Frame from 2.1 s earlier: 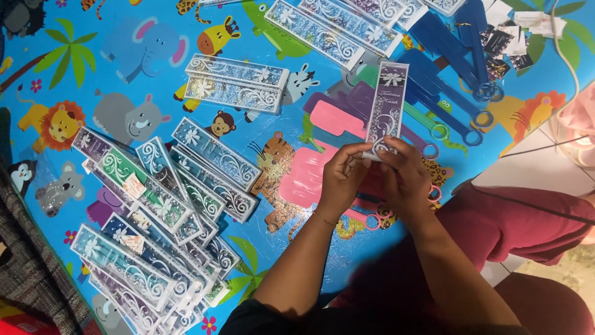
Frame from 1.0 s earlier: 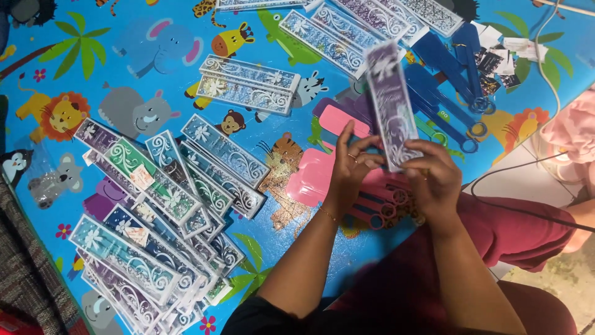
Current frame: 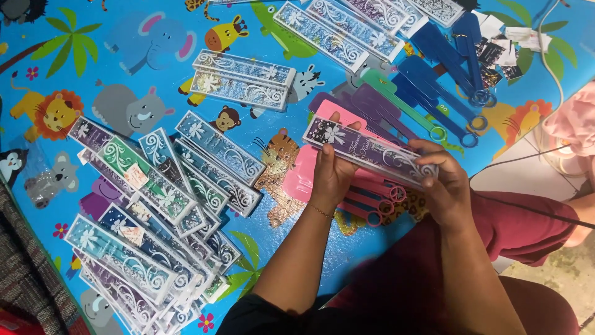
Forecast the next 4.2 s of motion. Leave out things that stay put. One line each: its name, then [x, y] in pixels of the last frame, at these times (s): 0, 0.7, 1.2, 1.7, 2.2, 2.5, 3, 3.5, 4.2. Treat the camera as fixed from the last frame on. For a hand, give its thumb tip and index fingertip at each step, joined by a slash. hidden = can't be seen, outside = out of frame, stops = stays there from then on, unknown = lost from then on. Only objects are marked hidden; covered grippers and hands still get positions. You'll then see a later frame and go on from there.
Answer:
clear patterned gift box with purple utensil: [370, 152] [376, 151] [383, 152] [384, 154] [371, 152] [364, 147] [363, 143] [366, 135] [359, 134]
left hand: [324, 143]/[336, 116] [322, 144]/[332, 116] [331, 141]/[317, 115] [330, 142]/[322, 116] [320, 140]/[318, 116] [322, 138]/[331, 115] [324, 141]/[333, 129] [345, 147]/[353, 137] [340, 151]/[347, 143]
right hand: [419, 179]/[414, 166] [408, 174]/[407, 157] [423, 163]/[411, 158] [422, 167]/[417, 154] [403, 175]/[408, 156] [391, 177]/[399, 155] [390, 183]/[427, 135] [409, 164]/[413, 143] [408, 166]/[411, 143]

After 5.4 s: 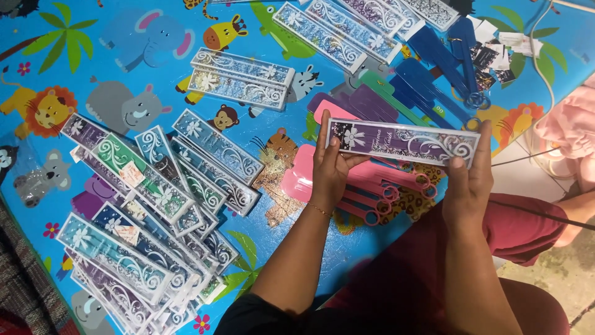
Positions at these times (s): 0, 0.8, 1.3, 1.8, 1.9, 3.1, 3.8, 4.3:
clear patterned gift box with purple utensil: [403, 143] [402, 148] [395, 148] [391, 147] [396, 146] [360, 129] [170, 152] [204, 151]
left hand: [335, 136]/[325, 110] [327, 136]/[323, 111] [318, 134]/[322, 112] [310, 136]/[321, 114] [314, 136]/[326, 113] [301, 141]/[331, 117] [296, 136]/[327, 115] [303, 138]/[333, 118]
right hand: [459, 157]/[490, 126] [453, 164]/[496, 131] [437, 172]/[483, 138] [425, 168]/[479, 129] [439, 164]/[481, 130] [417, 178]/[457, 128] [245, 235]/[231, 210] [241, 198]/[211, 171]

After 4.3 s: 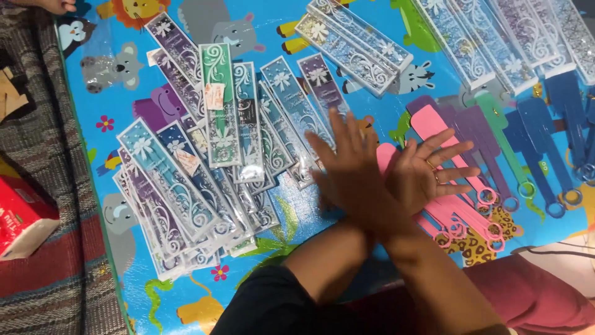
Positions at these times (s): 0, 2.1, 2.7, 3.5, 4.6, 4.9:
clear gift box with white swirls: [363, 33] [391, 93] [400, 132] [420, 144] [411, 152] [420, 158]
left hand: [412, 138]/[450, 130] [443, 163]/[435, 161] [417, 142]/[428, 124] [432, 162]/[452, 135] [433, 150]/[412, 114] [449, 163]/[422, 116]
right hand: [318, 171]/[309, 134] [464, 117]/[434, 128] [504, 184]/[507, 164] [468, 183]/[473, 178] [458, 210]/[436, 195] [477, 216]/[449, 200]

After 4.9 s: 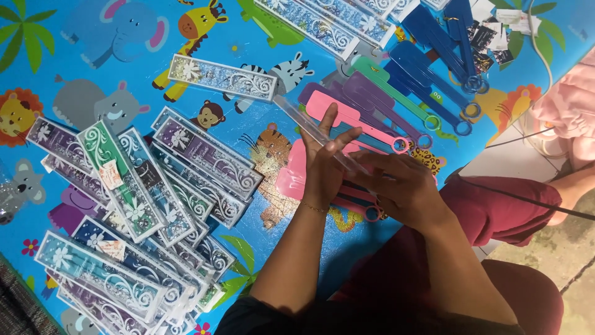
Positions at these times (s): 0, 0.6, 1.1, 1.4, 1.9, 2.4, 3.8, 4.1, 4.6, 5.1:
clear gift box with white swirls: [324, 143] [353, 144] [314, 140] [312, 141] [317, 137] [322, 137] [316, 149] [295, 127] [292, 125] [297, 127]
dark blue plastic utensil with ring handle: [423, 92] [423, 92] [423, 92] [423, 92] [418, 95] [414, 100] [402, 88] [389, 79] [417, 112] [417, 126]
left hand: [334, 141]/[306, 107] [307, 137]/[326, 110] [290, 142]/[318, 112] [290, 139]/[316, 114] [301, 139]/[322, 118] [308, 137]/[327, 119] [307, 148]/[318, 130] [278, 136]/[285, 108] [268, 132]/[284, 108] [275, 133]/[290, 108]
right hand: [382, 175]/[350, 173] [412, 173]/[396, 151] [370, 183]/[359, 156] [423, 133]/[423, 115] [438, 129]/[442, 116] [442, 129]/[442, 118] [445, 117]/[441, 100] [448, 102]/[436, 86] [468, 100]/[454, 92] [469, 111]/[454, 104]

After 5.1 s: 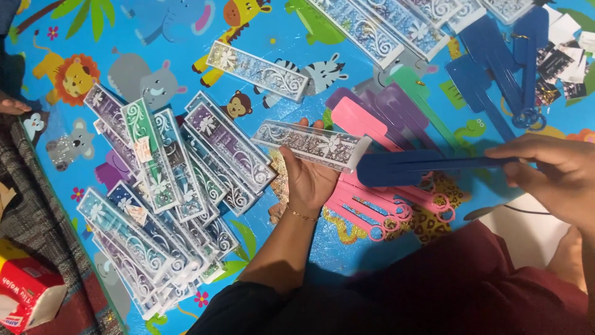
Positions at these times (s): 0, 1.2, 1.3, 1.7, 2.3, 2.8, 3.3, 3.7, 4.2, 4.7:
clear gift box with white swirls: [310, 144] [336, 157] [327, 153] [330, 155] [333, 153] [329, 152] [334, 148] [328, 141] [327, 145] [317, 134]
dark blue plastic utensil with ring handle: [442, 166] [367, 164] [354, 162] [340, 158] [336, 155] [330, 153] [334, 147] [328, 141] [327, 145] [318, 134]
left hand: [285, 147]/[306, 124] [321, 168]/[337, 134] [309, 163]/[332, 131] [310, 160]/[334, 131] [314, 160]/[340, 129] [316, 163]/[339, 127] [316, 160]/[345, 125] [310, 157]/[347, 133] [329, 165]/[341, 124] [317, 160]/[332, 133]
right hand: [507, 163]/[491, 152] [421, 201]/[414, 170] [424, 204]/[404, 170] [399, 195]/[394, 160] [391, 195]/[374, 158] [381, 174]/[370, 148] [372, 190]/[360, 160] [370, 177]/[364, 154] [369, 168]/[357, 150] [355, 185]/[347, 175]

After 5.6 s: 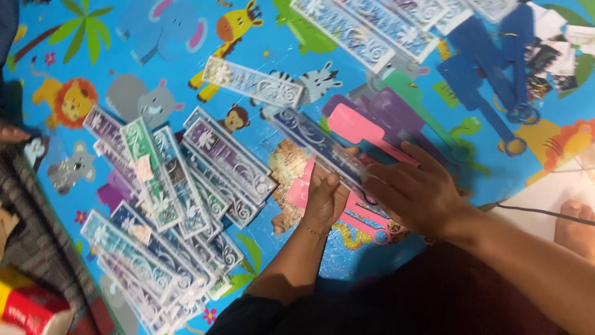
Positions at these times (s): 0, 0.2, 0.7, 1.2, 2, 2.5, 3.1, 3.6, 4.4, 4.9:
clear gift box with white swirls: [324, 154] [328, 158] [325, 155] [329, 159] [330, 159] [320, 159] [319, 158] [323, 158] [330, 161] [336, 169]
dark blue plastic utensil with ring handle: [324, 154] [325, 158] [325, 155] [327, 158] [329, 158] [318, 159] [317, 158] [320, 159] [327, 160] [332, 166]
small black printed card: hidden hidden hidden [545, 64] [562, 43] [428, 113] [398, 157] [394, 155] [370, 165] [359, 186]
left hand: [332, 175]/[337, 148] [331, 172]/[338, 147] [319, 166]/[335, 144] [320, 170]/[344, 148] [326, 172]/[344, 144] [323, 173]/[323, 140] [330, 176]/[321, 145] [331, 177]/[325, 145] [324, 174]/[336, 144] [319, 176]/[338, 147]
right hand: [370, 187]/[360, 183] [375, 192]/[364, 181] [494, 103]/[499, 80] [542, 74]/[559, 49] [578, 53]/[579, 60] [451, 101]/[442, 92] [409, 151]/[395, 141] [407, 145]/[397, 136] [402, 167]/[388, 159] [386, 199]/[372, 172]

